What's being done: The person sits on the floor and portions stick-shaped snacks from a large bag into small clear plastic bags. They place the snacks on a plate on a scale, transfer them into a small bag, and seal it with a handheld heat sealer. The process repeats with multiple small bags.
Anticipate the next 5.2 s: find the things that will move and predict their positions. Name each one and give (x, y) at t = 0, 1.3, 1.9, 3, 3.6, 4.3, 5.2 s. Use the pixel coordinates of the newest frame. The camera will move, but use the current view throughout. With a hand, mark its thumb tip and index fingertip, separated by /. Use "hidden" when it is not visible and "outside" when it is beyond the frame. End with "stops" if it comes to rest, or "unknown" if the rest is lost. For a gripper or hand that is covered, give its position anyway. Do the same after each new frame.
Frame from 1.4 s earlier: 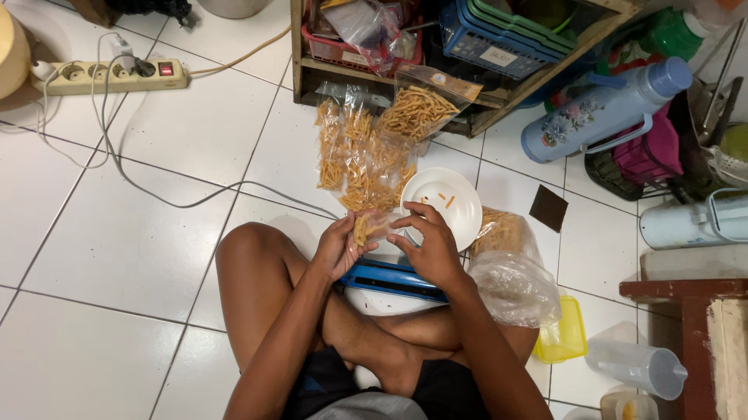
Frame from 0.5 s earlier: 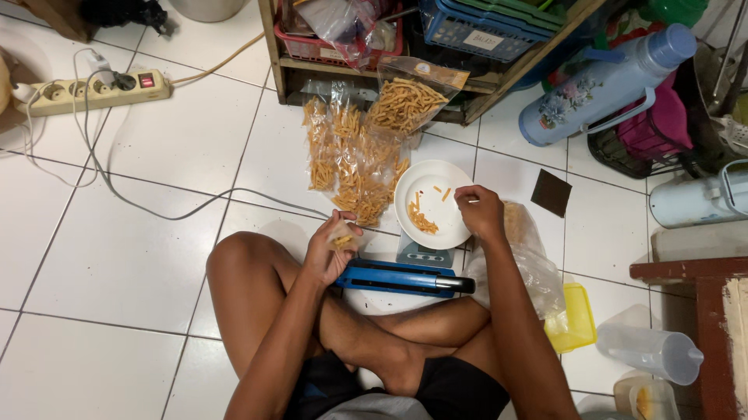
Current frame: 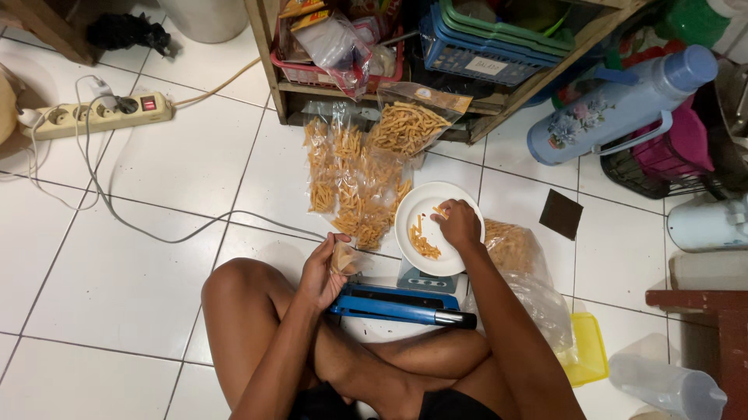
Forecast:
small clear plastic snack bag: (345, 260) (345, 259) (351, 259) (358, 268) (347, 266) (350, 261) (351, 255)
left hand: (330, 235)/(347, 240) (330, 236)/(347, 241) (334, 238)/(350, 239) (353, 249)/(367, 246) (338, 241)/(361, 241) (331, 235)/(354, 242) (331, 232)/(354, 237)
right hand: (436, 217)/(442, 209) (434, 250)/(433, 247) (414, 265)/(413, 249) (383, 267)/(369, 245) (358, 282)/(360, 271) (441, 247)/(444, 234) (442, 234)/(445, 228)

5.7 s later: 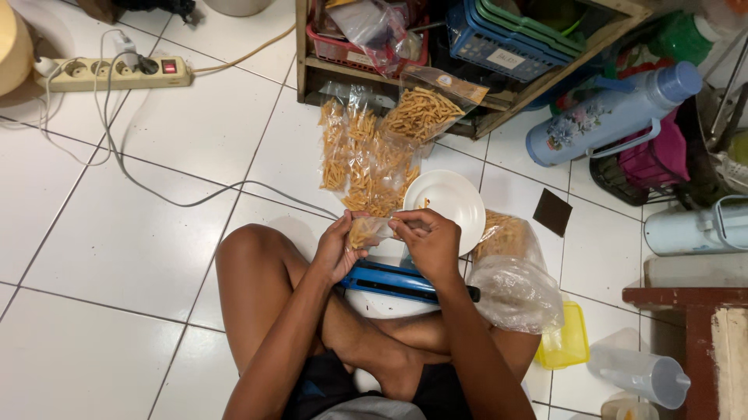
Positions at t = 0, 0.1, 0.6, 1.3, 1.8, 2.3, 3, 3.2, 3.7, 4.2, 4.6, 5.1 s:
right hand: (392, 225)/(396, 214) (388, 222)/(391, 212) (392, 222)/(393, 213) (394, 230)/(387, 219) (384, 244)/(386, 243) (433, 229)/(444, 215) (439, 220)/(441, 212) (443, 221)/(451, 213) (454, 227)/(458, 219) (410, 235)/(407, 221) (399, 233)/(394, 228) (391, 230)/(385, 224)

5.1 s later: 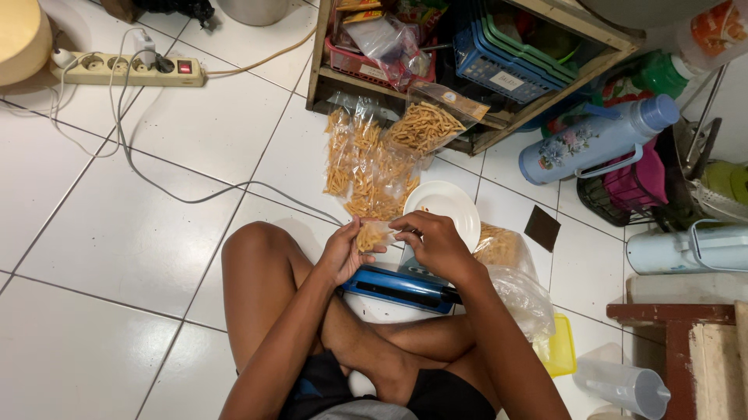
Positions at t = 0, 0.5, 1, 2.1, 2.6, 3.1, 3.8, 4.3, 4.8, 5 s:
right hand: (397, 233)/(392, 226) (441, 203)/(430, 202) (447, 250)/(434, 229) (431, 214)/(437, 202) (386, 219)/(391, 208) (392, 226)/(399, 215) (394, 232)/(388, 229) (393, 232)/(388, 226) (391, 221)/(388, 209) (384, 238)/(390, 227)

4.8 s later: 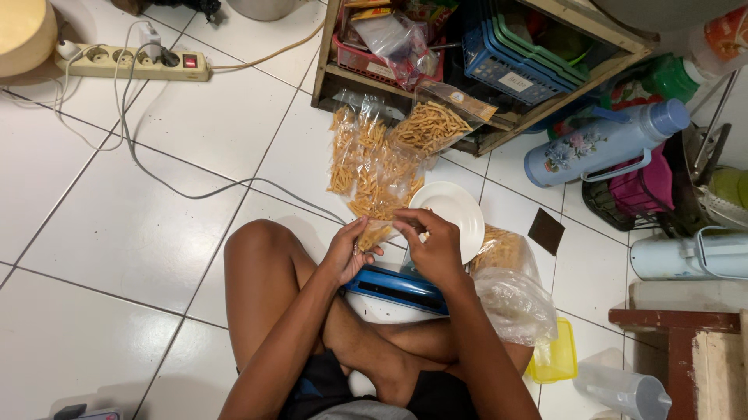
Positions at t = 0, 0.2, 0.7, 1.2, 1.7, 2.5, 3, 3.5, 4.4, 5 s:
portion of loose snack sticks: (427, 224) (427, 224) (427, 224) (427, 224) (427, 226) (411, 203) (410, 209) (402, 219) hidden hidden
left hand: (367, 218)/(378, 222) (361, 215)/(378, 215) (350, 214)/(369, 219) (349, 208)/(367, 215) (353, 205)/(369, 213) (357, 212)/(376, 212) (358, 211)/(378, 212) (362, 212)/(381, 215) (356, 209)/(380, 204) (360, 213)/(376, 219)
right hand: (396, 223)/(394, 211) (389, 240)/(396, 229) (470, 208)/(456, 209) (423, 225)/(434, 211) (426, 230)/(428, 224) (403, 210)/(416, 202) (402, 213)/(413, 208) (402, 228)/(403, 215) (398, 228)/(399, 226) (453, 202)/(445, 197)

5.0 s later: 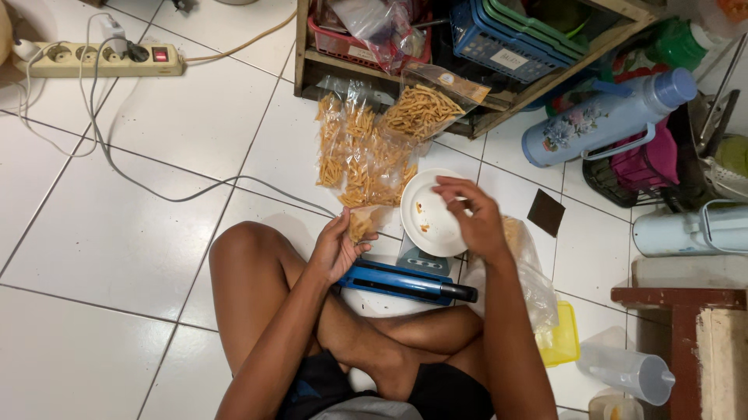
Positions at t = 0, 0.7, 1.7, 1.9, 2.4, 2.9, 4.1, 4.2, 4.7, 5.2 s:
small clear plastic snack bag: (363, 223) (365, 219) (364, 218) (364, 218) (371, 226) (370, 227) (427, 332) (428, 336) (423, 339) (418, 334)
left hand: (348, 209)/(365, 214) (349, 205)/(365, 210) (347, 204)/(364, 208) (348, 204)/(365, 209) (357, 211)/(372, 215) (349, 208)/(373, 204) (438, 353)/(440, 335) (439, 356)/(443, 337) (442, 348)/(443, 334) (422, 318)/(426, 326)
right hand: (443, 195)/(434, 189) (426, 231)/(428, 228) (426, 216)/(430, 213) (435, 217)/(439, 217) (403, 221)/(402, 217) (397, 220)/(390, 216) (435, 343)/(438, 310) (435, 345)/(435, 319) (444, 333)/(442, 326) (432, 320)/(432, 320)

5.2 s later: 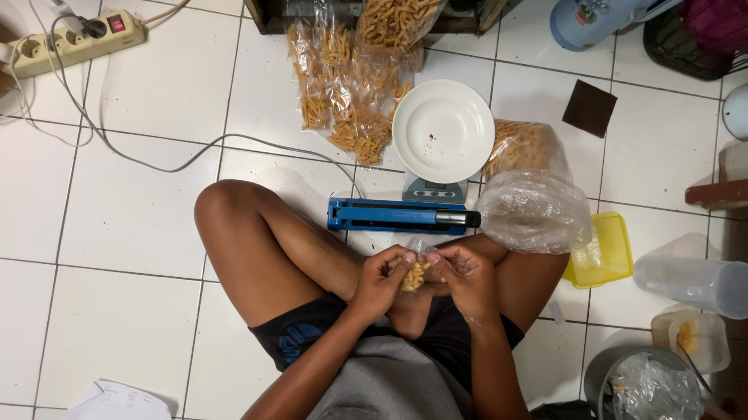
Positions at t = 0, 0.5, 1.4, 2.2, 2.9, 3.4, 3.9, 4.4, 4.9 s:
small clear plastic snack bag: (414, 271) (414, 274) (404, 246) stops
left hand: (416, 254)/(423, 262) (412, 248)/(422, 271) (416, 245)/(410, 236) (417, 239)/(408, 235) (417, 240)/(409, 237) (414, 239)/(404, 236) (411, 239)/(403, 237) (412, 236)/(403, 236) (408, 233)/(400, 234)
right hand: (428, 255)/(431, 255) (425, 254)/(427, 255) (417, 223)/(415, 225) (456, 226)/(441, 228) (441, 186)/(444, 203) (437, 188)/(439, 201) (436, 187)/(438, 197) (434, 186)/(439, 193) (442, 189)/(441, 192)

